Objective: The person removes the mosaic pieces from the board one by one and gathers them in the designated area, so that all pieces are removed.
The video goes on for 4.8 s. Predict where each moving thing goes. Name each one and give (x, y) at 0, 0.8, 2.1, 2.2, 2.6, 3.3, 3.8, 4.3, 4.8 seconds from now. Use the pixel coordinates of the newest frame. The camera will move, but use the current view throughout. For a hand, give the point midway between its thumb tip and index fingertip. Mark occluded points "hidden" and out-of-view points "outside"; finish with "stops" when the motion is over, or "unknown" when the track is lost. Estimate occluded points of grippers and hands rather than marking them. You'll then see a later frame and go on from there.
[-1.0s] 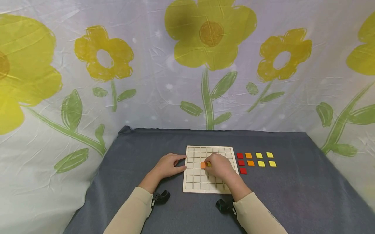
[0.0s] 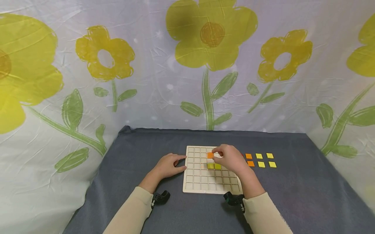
orange square tile: (210, 155) (233, 149) (255, 166) (254, 168) (254, 170) stops
right hand: (207, 156) (230, 149) (251, 166) (251, 167) (251, 170) (248, 160) (233, 153) (216, 157) (207, 167)

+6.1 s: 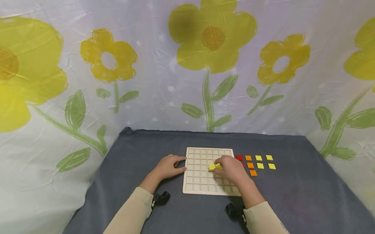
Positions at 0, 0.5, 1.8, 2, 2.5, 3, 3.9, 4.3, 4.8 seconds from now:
yellow square tile: (212, 166) (218, 160) (251, 155) (255, 157) (263, 165) (262, 173) stops
right hand: (209, 167) (215, 161) (247, 156) (252, 158) (260, 165) (259, 172) (259, 162) (249, 156) (231, 156)

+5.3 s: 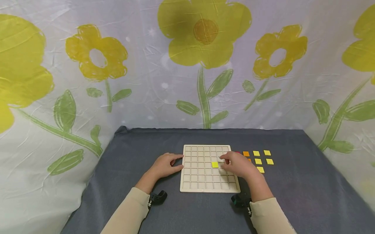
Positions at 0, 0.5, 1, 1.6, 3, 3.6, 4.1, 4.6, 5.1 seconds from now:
yellow square tile: (215, 164) (215, 165) (215, 165) (215, 164) (233, 145) (251, 144) (268, 149) (273, 162) (272, 168)
right hand: (215, 162) (215, 169) (215, 167) (212, 163) (231, 147) (249, 145) (264, 151) (271, 162) (269, 167)

